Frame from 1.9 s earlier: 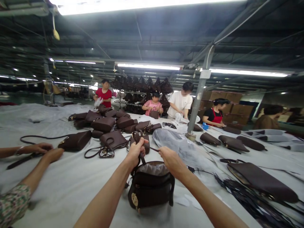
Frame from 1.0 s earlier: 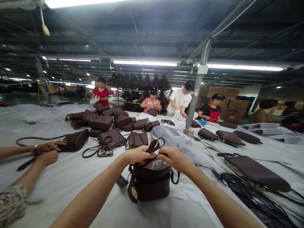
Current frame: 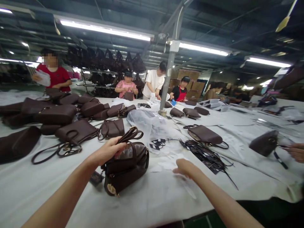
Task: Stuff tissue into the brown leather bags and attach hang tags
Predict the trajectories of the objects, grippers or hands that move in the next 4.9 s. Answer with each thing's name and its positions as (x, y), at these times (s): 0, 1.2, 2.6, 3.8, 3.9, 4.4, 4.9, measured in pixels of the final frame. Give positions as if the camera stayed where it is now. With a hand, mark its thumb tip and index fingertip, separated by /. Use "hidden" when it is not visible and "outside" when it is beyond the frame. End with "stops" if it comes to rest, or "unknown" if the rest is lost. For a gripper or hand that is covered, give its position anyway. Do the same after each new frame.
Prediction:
brown leather bag with hang tag: (126, 168) (117, 178) (120, 167) (121, 185) (121, 186) (121, 193) (122, 193)
white paper strip: (186, 185) (120, 187) (107, 150) (102, 173) (105, 176) (115, 179) (119, 180)
left hand: (127, 146)/(123, 147) (125, 142)/(122, 144) (125, 146)/(121, 127) (122, 148)/(126, 156) (123, 152)/(129, 155) (127, 164)/(134, 159) (129, 165)/(134, 163)
right hand: (176, 170)/(177, 170) (123, 162)/(126, 170) (122, 139)/(128, 144) (129, 158)/(128, 151) (132, 158)/(131, 155) (128, 165)/(133, 158) (132, 166)/(135, 162)

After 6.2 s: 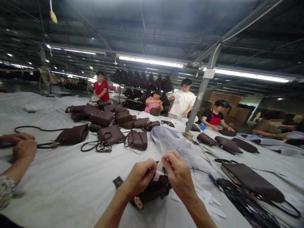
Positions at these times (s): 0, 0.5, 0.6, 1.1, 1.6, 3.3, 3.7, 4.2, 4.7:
brown leather bag with hang tag: (151, 190) (153, 190) (154, 189) (155, 183) (156, 193) (152, 203) (161, 198) (156, 196) (156, 198)
white paper strip: (159, 170) (154, 158) (159, 159) (143, 137) (140, 142) (158, 181) (163, 167) (160, 176) (160, 180)
left hand: (155, 168)/(154, 173) (161, 168)/(157, 171) (163, 166)/(156, 170) (153, 144)/(146, 159) (150, 151)/(144, 154) (164, 176)/(163, 165) (154, 176)/(156, 180) (156, 196)/(155, 202) (167, 199)/(169, 194)
right hand: (163, 158)/(163, 164) (153, 147)/(150, 146) (153, 144)/(148, 142) (170, 153)/(175, 144) (175, 172)/(174, 172) unknown

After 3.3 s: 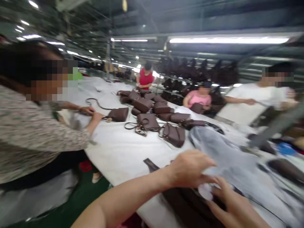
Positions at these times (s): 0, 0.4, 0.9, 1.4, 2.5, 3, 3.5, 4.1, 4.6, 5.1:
brown leather bag with hang tag: (192, 206) (209, 210) (198, 202) (197, 204) (199, 201) (200, 200) (199, 196) (200, 197) (209, 205) (208, 202)
white paper strip: (206, 189) (216, 177) (208, 184) (208, 189) hidden hidden hidden hidden hidden hidden
left hand: (218, 188)/(217, 176) (204, 182)/(206, 187) (196, 201)/(193, 206) (212, 214)/(214, 209) unknown

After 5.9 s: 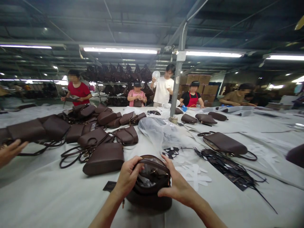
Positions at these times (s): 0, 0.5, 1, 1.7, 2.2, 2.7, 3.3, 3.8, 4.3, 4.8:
brown leather bag with hang tag: (149, 187) (149, 185) (152, 185) (151, 186) (146, 185) (142, 185) (148, 193) (163, 196) (165, 194) (160, 196)
left hand: (143, 162)/(144, 169) (141, 160)/(144, 160) (162, 183)/(168, 177) (168, 181)/(169, 180) (168, 182)/(168, 180) (161, 173)/(165, 175) (152, 176)/(151, 176) (144, 171)/(141, 174) (143, 175)/(140, 180) (142, 188)/(145, 175)
right hand: (161, 192)/(162, 155) (164, 182)/(163, 163) (169, 181)/(164, 171) (174, 183)/(171, 166) (172, 180)/(169, 168) (157, 179)/(157, 170) (158, 183)/(159, 180) (177, 184)/(177, 181) (178, 181)/(176, 168) (149, 184)/(145, 178)

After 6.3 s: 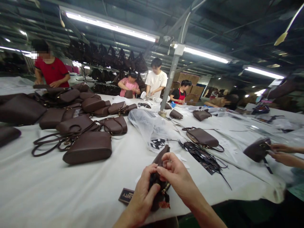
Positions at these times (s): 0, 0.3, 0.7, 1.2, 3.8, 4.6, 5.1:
brown leather bag with hang tag: (158, 181) (161, 179) (159, 177) (162, 175) hidden (206, 128) (206, 128)
brown leather bag with long strap: (88, 148) (88, 148) (88, 148) (88, 148) (90, 151) (128, 163) (132, 169)
left hand: (158, 185)/(160, 170) (159, 184)/(163, 175) (158, 182)/(162, 176) (159, 184)/(154, 162) (63, 152)/(63, 153) (138, 192)/(133, 167) (128, 185)/(131, 175)
right hand: (157, 166)/(160, 163) (171, 163)/(166, 164) (168, 166)/(163, 171) (158, 167)/(163, 173) (145, 139)/(145, 140) (130, 163)/(125, 152) (152, 165)/(145, 147)

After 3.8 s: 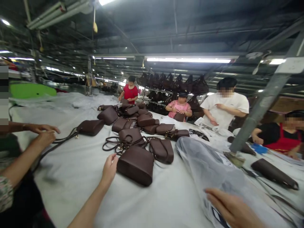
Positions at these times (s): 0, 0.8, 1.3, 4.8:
brown leather bag with long strap: (136, 165) (173, 223) outside outside
left hand: (120, 156)/(119, 155) outside outside outside
right hand: (208, 194)/(204, 193) outside/(175, 199) outside/(208, 211) unknown

